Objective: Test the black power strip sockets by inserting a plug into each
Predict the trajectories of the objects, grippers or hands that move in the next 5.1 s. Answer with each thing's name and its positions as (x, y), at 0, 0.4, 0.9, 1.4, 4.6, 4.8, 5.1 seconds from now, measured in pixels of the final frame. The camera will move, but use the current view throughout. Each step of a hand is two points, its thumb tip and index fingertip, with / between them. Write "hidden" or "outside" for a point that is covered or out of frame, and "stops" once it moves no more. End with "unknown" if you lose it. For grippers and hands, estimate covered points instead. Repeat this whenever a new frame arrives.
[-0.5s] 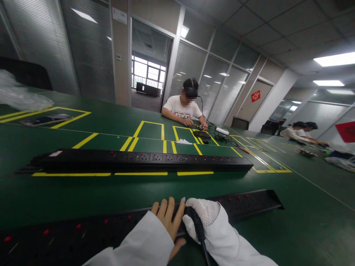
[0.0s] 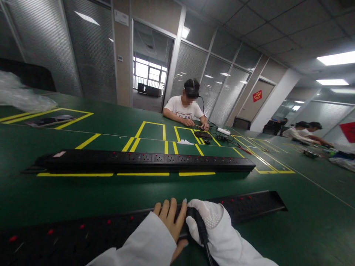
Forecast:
black three-pin plug with cable: (195, 217) (195, 217) (194, 217) (205, 208) hidden hidden hidden
left hand: (187, 238)/(185, 200) (184, 238)/(185, 200) (184, 236)/(185, 200) (183, 237)/(184, 201) (202, 236)/(197, 201) stops

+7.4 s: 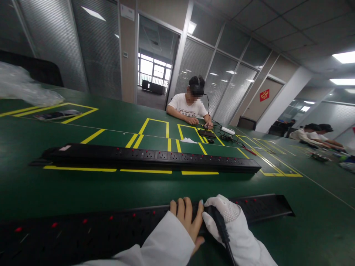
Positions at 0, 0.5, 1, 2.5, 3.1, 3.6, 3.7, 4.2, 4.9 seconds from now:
black three-pin plug with cable: (214, 214) (214, 212) (215, 214) (217, 210) (217, 209) (216, 209) (216, 209) (233, 201) (224, 214)
left hand: (190, 235)/(201, 202) (201, 237)/(201, 202) (205, 238)/(201, 202) (205, 239)/(201, 202) (204, 238)/(201, 202) (205, 239)/(201, 202) (205, 239)/(201, 202) (205, 239)/(201, 201) (201, 237)/(200, 201)
right hand: (206, 210)/(206, 203) (206, 208)/(208, 206) (205, 208)/(206, 205) (210, 206)/(207, 205) (210, 206)/(207, 205) (210, 206)/(208, 206) (211, 206)/(208, 206) (226, 194)/(221, 200) (218, 211)/(216, 204)

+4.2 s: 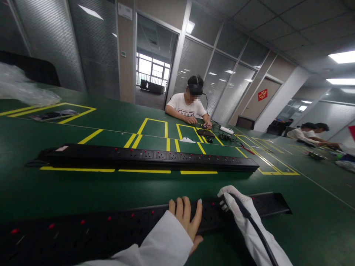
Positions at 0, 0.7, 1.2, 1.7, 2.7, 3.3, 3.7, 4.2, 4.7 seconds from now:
black three-pin plug with cable: (231, 199) (222, 212) (226, 209) (222, 209) (225, 213) stops
left hand: (203, 237)/(200, 200) (200, 236)/(199, 200) (221, 227)/(214, 195) (220, 224)/(209, 195) (221, 223)/(209, 195) (221, 225)/(209, 195) stops
right hand: (224, 193)/(220, 199) (217, 209)/(215, 203) (216, 207)/(217, 199) (220, 207)/(216, 199) (217, 211)/(216, 200) (220, 203)/(216, 200) (222, 207)/(217, 200) (223, 202)/(219, 200) (223, 208)/(219, 199)

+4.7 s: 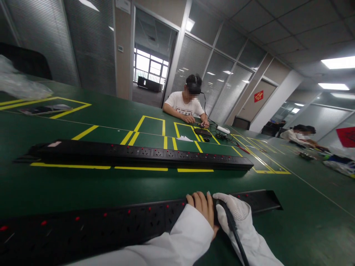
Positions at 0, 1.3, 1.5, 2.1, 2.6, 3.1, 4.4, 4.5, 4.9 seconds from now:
black three-pin plug with cable: (221, 207) (227, 201) (231, 198) (237, 203) (231, 201) (231, 200) (231, 207) stops
left hand: (217, 222)/(207, 193) (216, 222)/(207, 192) (215, 222)/(207, 193) (214, 221)/(206, 192) (217, 221)/(212, 191) (219, 222)/(217, 194) stops
right hand: (218, 204)/(215, 196) (225, 194)/(220, 193) (234, 189)/(226, 190) (233, 198)/(227, 195) (228, 197)/(222, 194) (227, 195)/(222, 195) (226, 202)/(222, 194) stops

